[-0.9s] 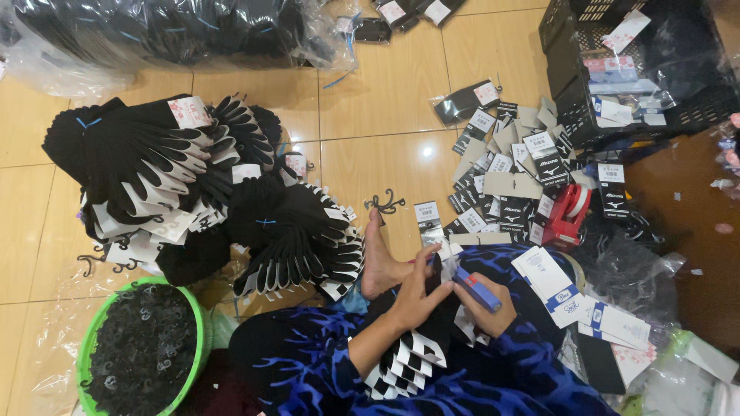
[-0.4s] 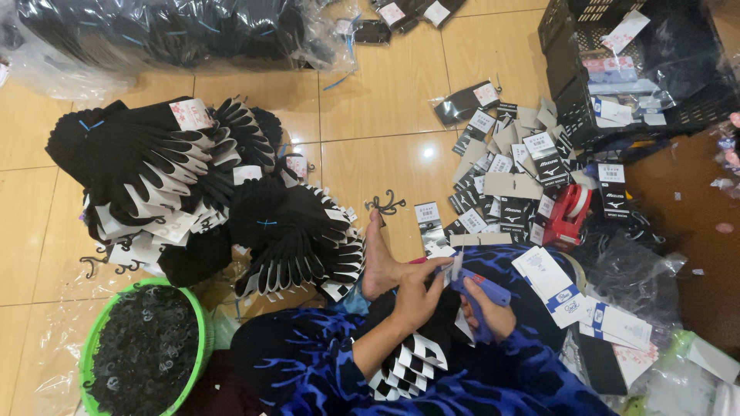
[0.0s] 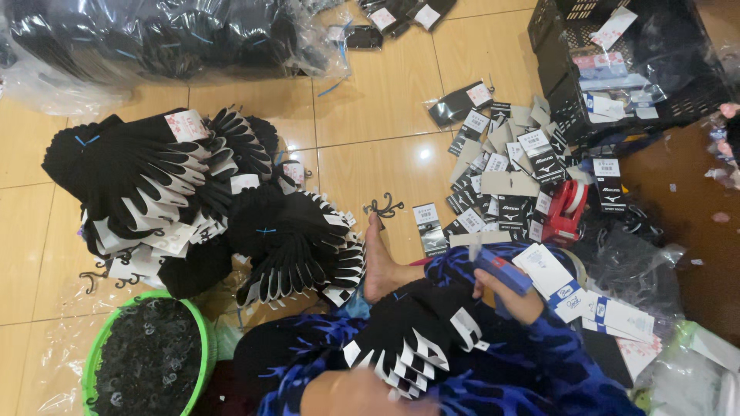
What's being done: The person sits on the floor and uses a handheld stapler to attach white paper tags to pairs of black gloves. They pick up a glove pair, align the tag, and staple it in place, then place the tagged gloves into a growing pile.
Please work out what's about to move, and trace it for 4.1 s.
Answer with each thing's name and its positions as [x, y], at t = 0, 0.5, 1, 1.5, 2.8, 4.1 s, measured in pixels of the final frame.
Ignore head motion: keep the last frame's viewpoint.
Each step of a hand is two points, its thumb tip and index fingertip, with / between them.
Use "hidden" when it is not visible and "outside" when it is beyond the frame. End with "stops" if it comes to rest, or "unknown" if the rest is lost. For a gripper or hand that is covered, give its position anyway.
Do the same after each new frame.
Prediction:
blue tagging gun (stapler): [502, 273] [474, 290] [472, 292] [473, 293] [560, 263] [556, 266]
bundle of black gloves with white tags: [413, 335] [413, 335] [413, 335] [413, 335] [413, 335] [380, 315]
left hand: [379, 223]/[403, 218] [367, 222]/[393, 223] [364, 224]/[389, 225] [362, 223]/[387, 224] [456, 277]/[457, 259] [337, 250]/[339, 255]
right hand: [475, 271]/[476, 291] [448, 294]/[458, 306] [448, 297]/[458, 308] [449, 296]/[459, 308] [538, 265]/[555, 258] [537, 272]/[568, 270]

